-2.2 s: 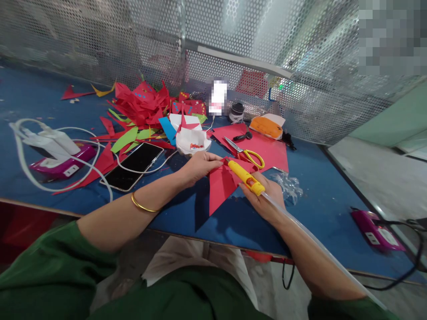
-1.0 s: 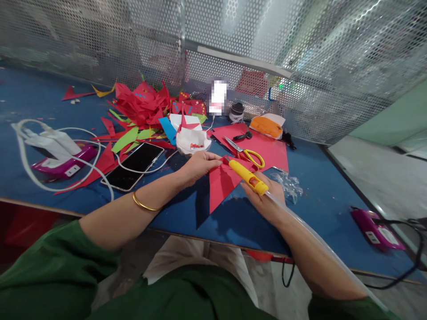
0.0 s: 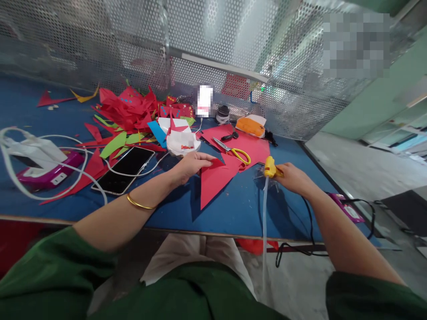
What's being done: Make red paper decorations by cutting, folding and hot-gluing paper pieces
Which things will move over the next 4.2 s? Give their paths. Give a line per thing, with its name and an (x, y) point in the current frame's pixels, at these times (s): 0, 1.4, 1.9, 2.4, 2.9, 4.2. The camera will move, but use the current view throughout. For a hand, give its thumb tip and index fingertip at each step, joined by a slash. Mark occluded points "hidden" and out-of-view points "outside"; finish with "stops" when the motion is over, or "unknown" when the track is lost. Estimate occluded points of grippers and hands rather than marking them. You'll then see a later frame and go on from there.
folded red paper decoration: (220, 174) (228, 168) (227, 170) stops
left hand: (212, 166)/(219, 162) (221, 165)/(217, 170) (220, 171)/(218, 174) (222, 169)/(220, 175) (223, 171)/(221, 174) (223, 177)/(219, 178)
right hand: (272, 176)/(274, 175) (227, 158)/(230, 155) (225, 159)/(228, 158) (227, 160)/(230, 159) stops

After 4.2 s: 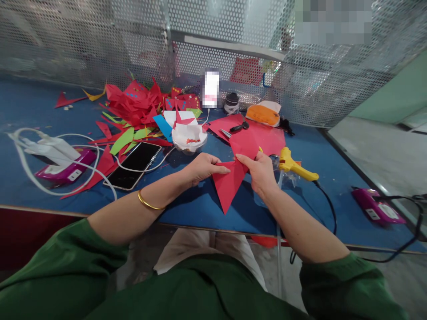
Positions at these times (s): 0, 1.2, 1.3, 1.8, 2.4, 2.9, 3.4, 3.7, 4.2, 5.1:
folded red paper decoration: (236, 166) (234, 168) (236, 168) (237, 168) (229, 176) (225, 179) (225, 178) (224, 179) (235, 168) (239, 166)
left hand: (231, 172)/(226, 173) (233, 168)/(229, 172) (232, 170)/(227, 173) (231, 170)/(226, 174) (230, 158)/(226, 161) (227, 159)/(224, 162) (227, 158)/(224, 161) (228, 159)/(224, 161) (231, 161)/(226, 168) (232, 164)/(226, 170)
right hand: (237, 154)/(239, 153) (234, 157)/(236, 155) (236, 156)/(237, 154) (237, 155)/(238, 153) (226, 164)/(226, 156) (222, 168)/(222, 159) (223, 168)/(222, 160) (221, 168)/(221, 161) (237, 155)/(240, 152) (242, 152)/(245, 149)

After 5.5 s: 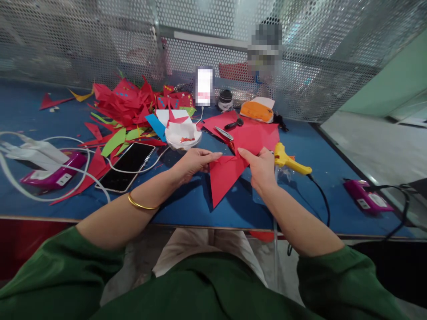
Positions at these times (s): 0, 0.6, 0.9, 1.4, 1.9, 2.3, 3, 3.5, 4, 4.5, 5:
folded red paper decoration: (237, 160) (237, 159) (236, 158) (221, 175) (221, 176) (221, 175) (221, 177) (231, 164) (221, 170) (214, 173) (206, 177)
left hand: (223, 155)/(219, 162) (219, 155)/(216, 160) (215, 146)/(218, 159) (221, 157)/(216, 161) (222, 155)/(218, 160) (215, 147)/(213, 155) (225, 160)/(221, 163) (224, 168)/(221, 170) (226, 161)/(223, 164) (222, 165)/(211, 167) (217, 172)/(202, 171)
right hand: (239, 148)/(242, 145) (241, 147)/(245, 142) (237, 149)/(241, 146) (220, 162)/(220, 154) (221, 161)/(222, 154) (221, 161)/(222, 156) (224, 158)/(225, 154) (240, 147)/(243, 145) (229, 154)/(231, 152) (239, 148)/(241, 147) (255, 154)/(254, 148)

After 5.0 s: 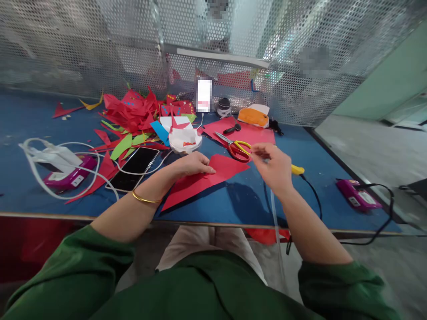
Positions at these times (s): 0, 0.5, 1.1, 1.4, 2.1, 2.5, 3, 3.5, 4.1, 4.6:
folded red paper decoration: (207, 178) (211, 186) (215, 185) (218, 188) (218, 189) (219, 188) (220, 188) (222, 187) (217, 186) (217, 186)
left hand: (217, 173)/(204, 172) (221, 182)/(219, 179) (214, 195)/(216, 192) (215, 196)/(215, 197) (215, 192)/(216, 196) (215, 191)/(215, 196) (217, 191)/(213, 197) (220, 191)/(219, 194) (227, 210)/(224, 196) (236, 217)/(232, 197)
right hand: (251, 156)/(250, 151) (226, 194)/(222, 191) (227, 192)/(227, 194) (230, 195)/(229, 197) (224, 193)/(223, 196) (225, 192)/(227, 196) (227, 192)/(228, 195) (230, 192)/(230, 194) (234, 191)/(234, 193) (235, 191)/(236, 193)

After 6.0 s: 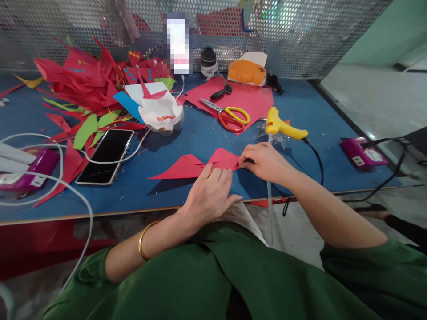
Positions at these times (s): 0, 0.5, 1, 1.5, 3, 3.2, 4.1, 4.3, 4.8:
left hand: (240, 196)/(231, 172) (245, 194)/(235, 168) (244, 193)/(236, 168) (243, 192)/(236, 167) (237, 198)/(227, 172) (232, 198)/(227, 174) (193, 174)/(192, 179) stops
right hand: (241, 164)/(241, 167) (246, 161)/(245, 165) (251, 158)/(248, 163) (249, 173)/(241, 160) (237, 183)/(248, 163) (231, 188)/(234, 162) (202, 198)/(205, 176) (198, 198)/(204, 176) (192, 202)/(201, 176)

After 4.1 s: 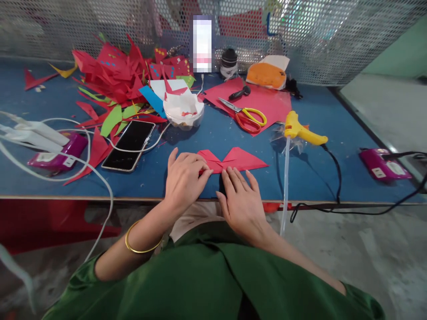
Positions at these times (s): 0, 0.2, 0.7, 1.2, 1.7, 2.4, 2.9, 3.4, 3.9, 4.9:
left hand: (210, 168)/(208, 173) (208, 168)/(207, 174) (209, 168)/(206, 175) (204, 175)/(198, 173) (202, 175)/(203, 178) (203, 169)/(203, 173) (203, 168)/(203, 169) (201, 171)/(194, 174) (190, 171)/(182, 176) (200, 207)/(193, 179)
right hand: (217, 192)/(221, 172) (213, 192)/(220, 171) (206, 195)/(216, 171) (206, 196)/(216, 171) (206, 196)/(214, 173) (205, 196)/(209, 174) stops

